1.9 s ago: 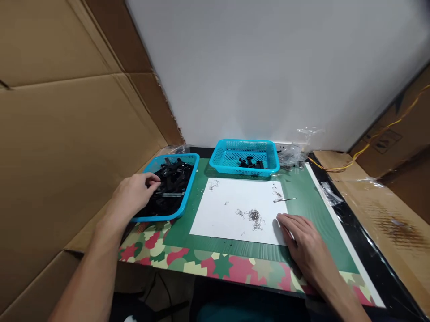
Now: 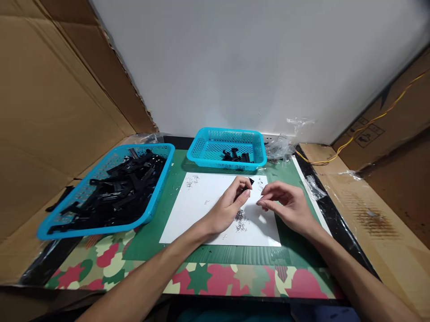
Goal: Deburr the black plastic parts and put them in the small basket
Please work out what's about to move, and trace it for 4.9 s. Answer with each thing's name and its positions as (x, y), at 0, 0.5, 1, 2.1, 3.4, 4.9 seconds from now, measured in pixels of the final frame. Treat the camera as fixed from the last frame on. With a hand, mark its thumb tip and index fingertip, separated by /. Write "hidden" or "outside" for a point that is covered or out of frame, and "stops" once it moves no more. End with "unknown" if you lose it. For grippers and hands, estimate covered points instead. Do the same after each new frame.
black plastic part: (243, 188) (248, 194) (250, 189) (262, 196) (250, 200) (253, 201)
left hand: (252, 191)/(253, 193) (256, 196)/(255, 204) (253, 195)/(259, 195) (263, 208)/(260, 192) (253, 203)/(256, 200) (254, 207)/(255, 206)
right hand: (261, 202)/(263, 196) (262, 205)/(256, 206) (267, 197)/(260, 201) (263, 206)/(260, 210) (258, 199)/(254, 200) (256, 206)/(259, 211)

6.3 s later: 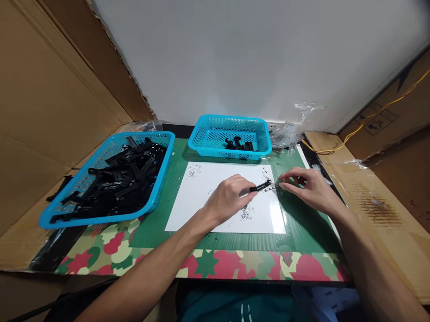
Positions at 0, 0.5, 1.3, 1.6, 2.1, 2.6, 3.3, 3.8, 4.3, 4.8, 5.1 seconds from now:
black plastic part: (259, 187) (252, 170) (261, 174) (262, 177) (259, 171) (263, 177) (261, 178) (261, 174) (254, 174) (261, 189) (264, 191)
thin metal deburring tool: (273, 187) hidden hidden hidden hidden hidden hidden hidden (274, 182) (273, 179) (272, 172)
left hand: (255, 192)/(257, 188) (252, 181)/(254, 177) (262, 183)/(260, 194) (260, 184)/(256, 195) (259, 185)/(259, 172) (261, 190)/(262, 175) (258, 189)/(263, 175) (253, 175)/(260, 174) (253, 177)/(251, 176) (255, 188)/(256, 186) (261, 195)/(260, 190)
right hand: (280, 183)/(279, 183) (264, 190)/(263, 193) (267, 185)/(261, 185) (270, 193)/(259, 191) (271, 188)/(265, 192) (270, 192)/(260, 194) (268, 190)/(264, 195) (275, 191)/(272, 188) (282, 185)/(275, 185) (274, 182)/(271, 182) (265, 180)/(266, 182)

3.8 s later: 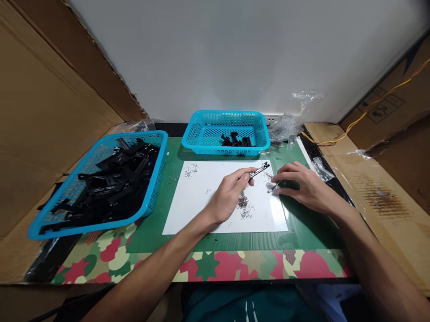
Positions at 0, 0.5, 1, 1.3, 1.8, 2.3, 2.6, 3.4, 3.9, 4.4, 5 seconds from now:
black plastic part: (259, 171) (251, 172) (259, 187) (263, 188) (257, 189) (263, 187) (251, 172) (253, 172) (261, 179) (252, 182) (251, 183)
thin metal deburring tool: hidden (273, 179) (272, 176) (271, 168) (266, 173) (279, 162) (282, 166) hidden hidden (271, 167) (271, 167)
left hand: (250, 173)/(258, 171) (250, 175)/(249, 174) (254, 186)/(254, 184) (259, 193)/(259, 188) (259, 193)/(261, 191) (258, 189)/(258, 187) (250, 174)/(245, 174) (248, 173)/(257, 173) (259, 184)/(263, 182) (258, 182)/(260, 185) (260, 185)/(260, 186)
right hand: (275, 188)/(271, 184) (281, 182)/(274, 181) (272, 179)/(269, 180) (263, 177)/(265, 179) (261, 181)/(263, 185) (273, 171)/(271, 174) (284, 170)/(282, 167) (272, 172)/(273, 175) (262, 187)/(262, 178) (263, 184)/(262, 186) (262, 181)/(262, 185)

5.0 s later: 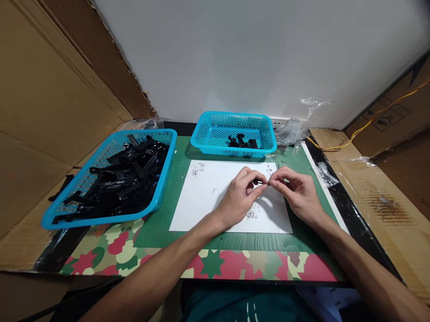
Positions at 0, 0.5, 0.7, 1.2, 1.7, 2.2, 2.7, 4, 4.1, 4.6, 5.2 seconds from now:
black plastic part: (259, 182) (250, 170) (252, 172) (255, 174) (266, 179) (261, 184) (254, 172) (251, 170) (253, 169) (253, 162) (252, 168)
left hand: (268, 185)/(268, 186) (249, 173)/(254, 173) (250, 175)/(256, 175) (255, 177)/(260, 177) (265, 183)/(269, 182) (267, 184)/(270, 189) (253, 176)/(258, 175) (249, 174)/(257, 173) (253, 174)/(259, 172) (259, 175)/(255, 168) (257, 173)/(258, 174)
right hand: (271, 181)/(269, 186) (273, 187)/(270, 190) (278, 180)/(276, 181) (272, 182)/(270, 184) (273, 180)/(272, 177) (271, 184)/(273, 186) (276, 185)/(268, 186) (269, 165)/(271, 170) (269, 166)/(271, 171) (263, 170)/(263, 177) (262, 174)/(255, 177)

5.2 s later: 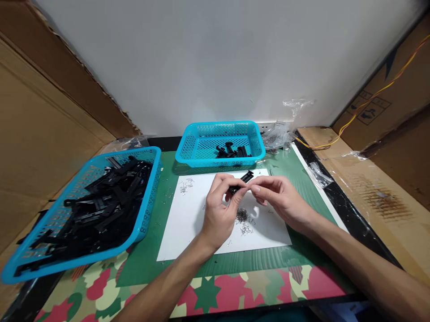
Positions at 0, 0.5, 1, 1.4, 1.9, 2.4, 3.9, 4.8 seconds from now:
black plastic part: (241, 182) (237, 177) (238, 180) (244, 193) (237, 192) (234, 190) (255, 198) (256, 198)
left hand: (246, 188)/(248, 188) (237, 180)/(243, 178) (242, 182)/(248, 181) (258, 193)/(258, 196) (253, 189)/(252, 193) (250, 186)/(248, 191) (254, 205)/(257, 201) (256, 206)/(258, 202)
right hand: (251, 189)/(245, 192) (261, 187)/(260, 190) (256, 192)/(257, 197) (255, 191)/(255, 192) (255, 190)/(251, 187) (255, 192)/(249, 188) (266, 192)/(266, 197) (267, 191)/(267, 197)

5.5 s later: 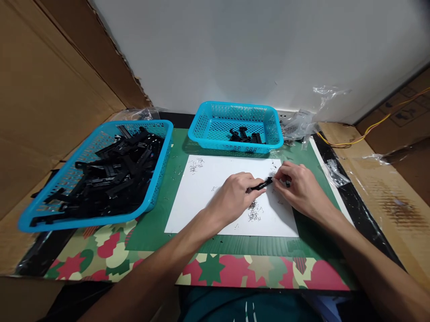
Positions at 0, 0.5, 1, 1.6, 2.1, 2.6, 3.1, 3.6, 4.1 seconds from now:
black plastic part: (260, 185) (260, 186) (260, 185) (260, 184) (260, 184) (260, 185) (262, 184) (263, 171) (283, 145)
left hand: (265, 191)/(268, 187) (265, 191)/(268, 186) (264, 189)/(268, 185) (263, 188)/(268, 183) (264, 187)/(267, 184) (265, 188)/(270, 185) (266, 187)/(269, 181) (263, 174)/(268, 168) (246, 165)/(251, 153)
right hand: (277, 179)/(277, 186) (276, 179)/(278, 186) (285, 170)/(283, 174) (291, 173)/(294, 176) (283, 162)/(283, 171) (282, 164)/(282, 173) (295, 155)/(294, 166) (289, 163)/(286, 159) (289, 155)/(286, 152)

